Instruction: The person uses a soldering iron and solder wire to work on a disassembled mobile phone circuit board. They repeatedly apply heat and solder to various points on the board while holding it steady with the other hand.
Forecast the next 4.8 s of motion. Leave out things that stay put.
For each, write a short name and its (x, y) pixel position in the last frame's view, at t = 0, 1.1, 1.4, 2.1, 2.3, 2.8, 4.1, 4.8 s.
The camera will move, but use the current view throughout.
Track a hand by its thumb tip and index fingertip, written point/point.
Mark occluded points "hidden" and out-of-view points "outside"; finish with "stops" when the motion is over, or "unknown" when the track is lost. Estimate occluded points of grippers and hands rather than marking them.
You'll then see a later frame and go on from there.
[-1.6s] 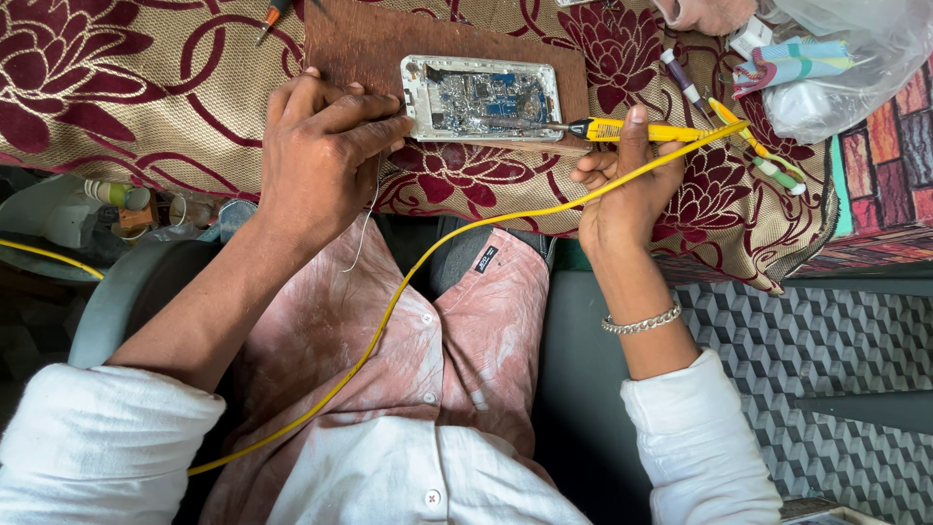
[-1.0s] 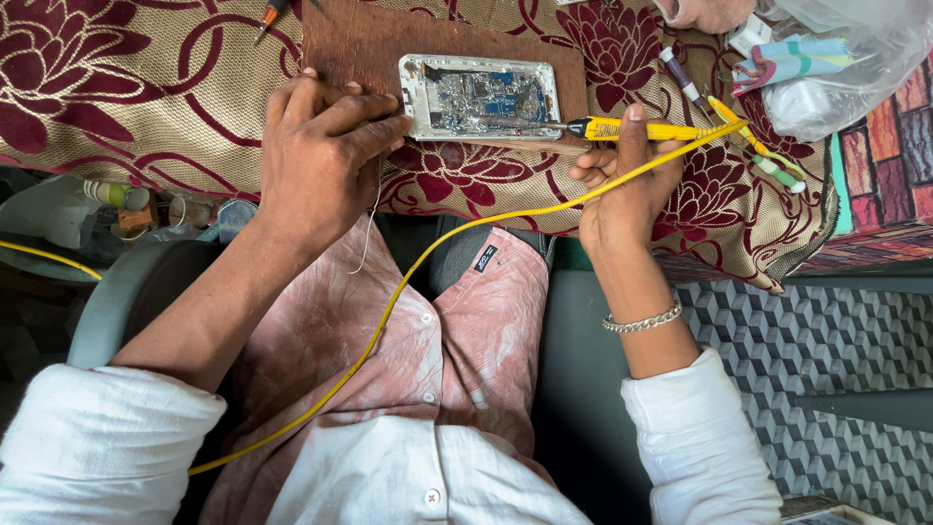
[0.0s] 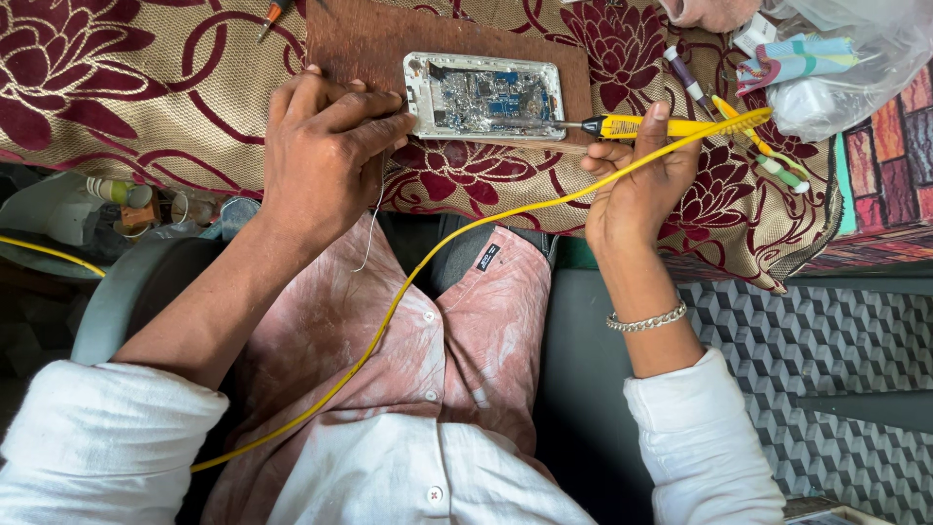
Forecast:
right hand: (668, 108)/(658, 117) (656, 110)/(652, 120) (656, 112)/(652, 121) (650, 113)/(647, 120) (651, 113)/(647, 121) (645, 113)/(640, 128) (651, 108)/(645, 122) (648, 108)/(642, 118)

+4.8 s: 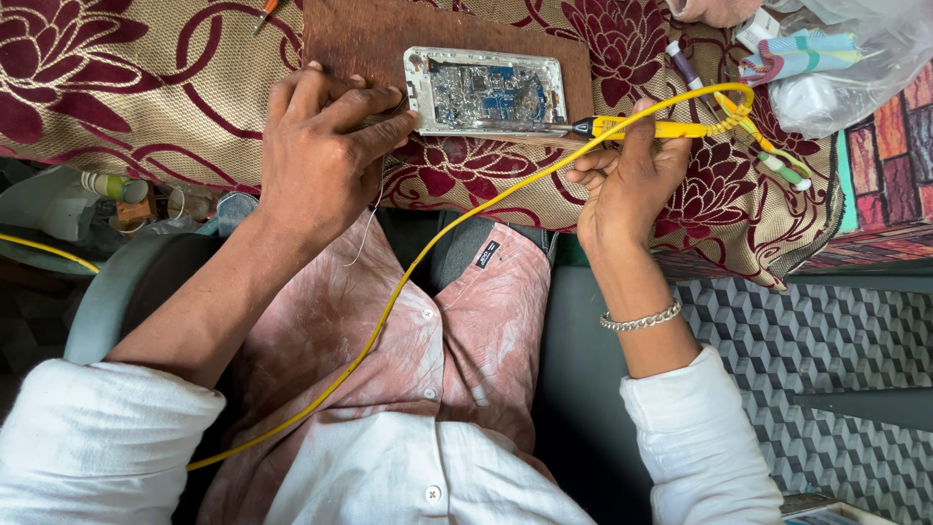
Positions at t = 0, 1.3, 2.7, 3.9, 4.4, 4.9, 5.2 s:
yellow soldering iron: (611, 127) (613, 122) (614, 124) (611, 115) (605, 121) (596, 135) (592, 137)
right hand: (650, 105)/(644, 115) (658, 103)/(642, 116) (656, 102)/(648, 110) (645, 113)/(658, 99) (635, 120)/(657, 107) (622, 140)/(649, 128) (616, 144)/(647, 130)

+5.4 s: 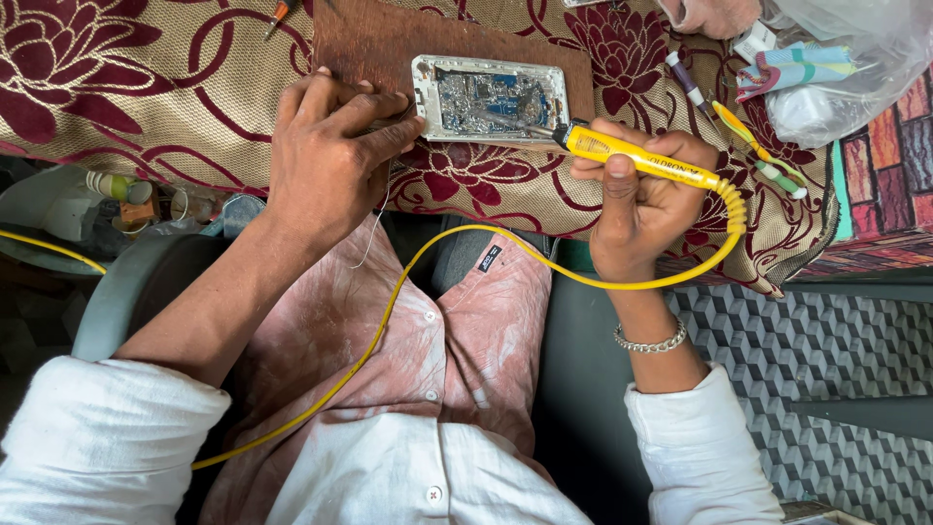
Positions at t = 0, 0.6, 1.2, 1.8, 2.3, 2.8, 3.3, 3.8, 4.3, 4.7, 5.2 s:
yellow soldering iron: (595, 146) (585, 158) (616, 135) (610, 138) (607, 142) (604, 143) (599, 145) (595, 150) (592, 152) (607, 146) (603, 146)
right hand: (618, 154)/(650, 142) (608, 173)/(638, 154) (653, 141)/(671, 130) (646, 139)/(666, 130) (640, 129)/(668, 134) (634, 131)/(662, 138) (630, 132)/(658, 142) (617, 139)/(652, 149) (614, 146)/(650, 152) (637, 129)/(658, 141) (633, 131)/(652, 144)

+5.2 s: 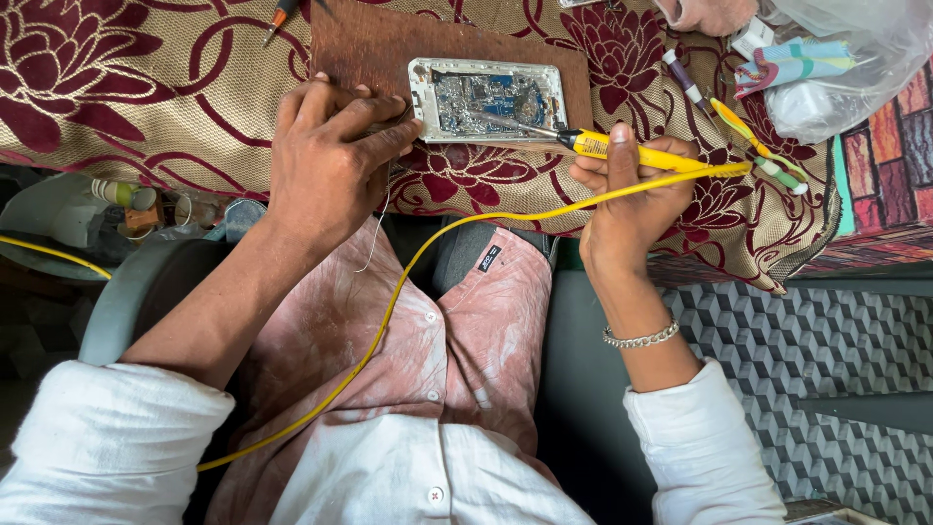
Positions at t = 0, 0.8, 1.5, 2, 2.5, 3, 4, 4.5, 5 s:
yellow soldering iron: (596, 146) (591, 147) (594, 147) (611, 142) (614, 134) (608, 127) stops
thin silver solder wire: (383, 211) (380, 211) (371, 209) (342, 166) (368, 144) (371, 147) (377, 156) stops
left hand: (390, 147)/(418, 126) (389, 148)/(417, 126) (398, 138)/(408, 124) (421, 103)/(418, 73) (440, 110)/(446, 55) (440, 111)/(445, 61) (441, 112)/(453, 68) (444, 117)/(459, 76) (441, 120)/(457, 83)
right hand: (625, 130)/(645, 143) (618, 138)/(646, 144) (620, 134)/(648, 142) (655, 129)/(647, 132) (662, 126)/(652, 123) (650, 120)/(648, 119) stops

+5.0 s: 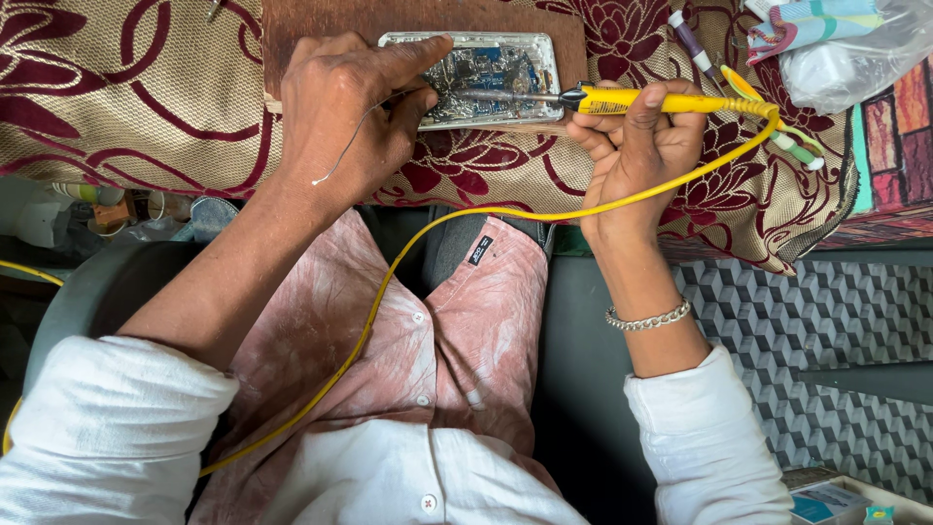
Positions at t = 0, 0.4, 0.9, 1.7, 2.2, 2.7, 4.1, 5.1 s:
thin silver solder wire: (351, 140) (352, 141) (355, 140) (356, 141) (358, 140) (361, 139) (362, 141) (386, 175)
right hand: (656, 92)/(653, 86) (657, 91)/(656, 86) (657, 88)/(662, 79) (650, 90)/(677, 81) stops

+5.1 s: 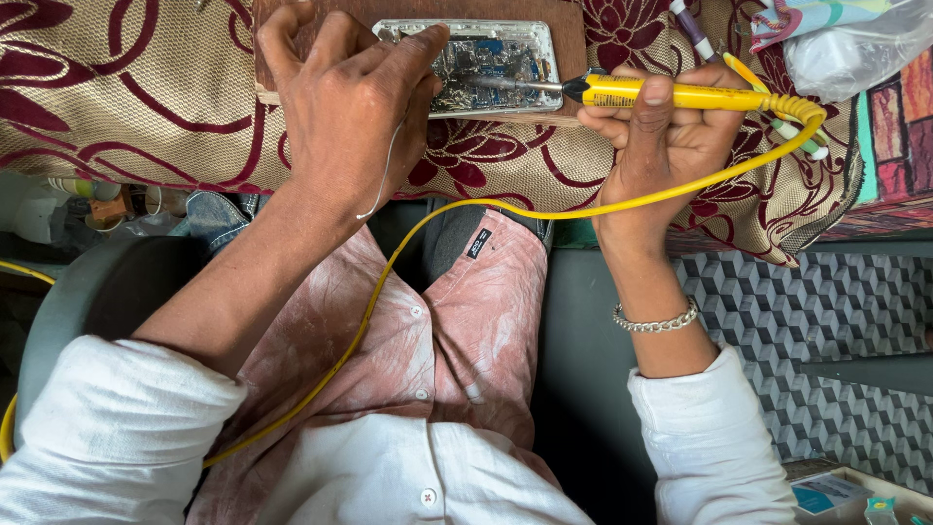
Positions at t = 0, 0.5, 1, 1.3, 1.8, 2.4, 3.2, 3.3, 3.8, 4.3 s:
thin silver solder wire: (386, 169) (391, 173) (406, 181) (422, 188) (429, 190) stops
left hand: (418, 79)/(432, 37) (420, 76)/(432, 34) (415, 90)/(435, 38) (413, 90)/(434, 32) (410, 94)/(437, 32) (407, 95)/(441, 36) (407, 97)/(446, 40) (407, 99)/(446, 40) stops

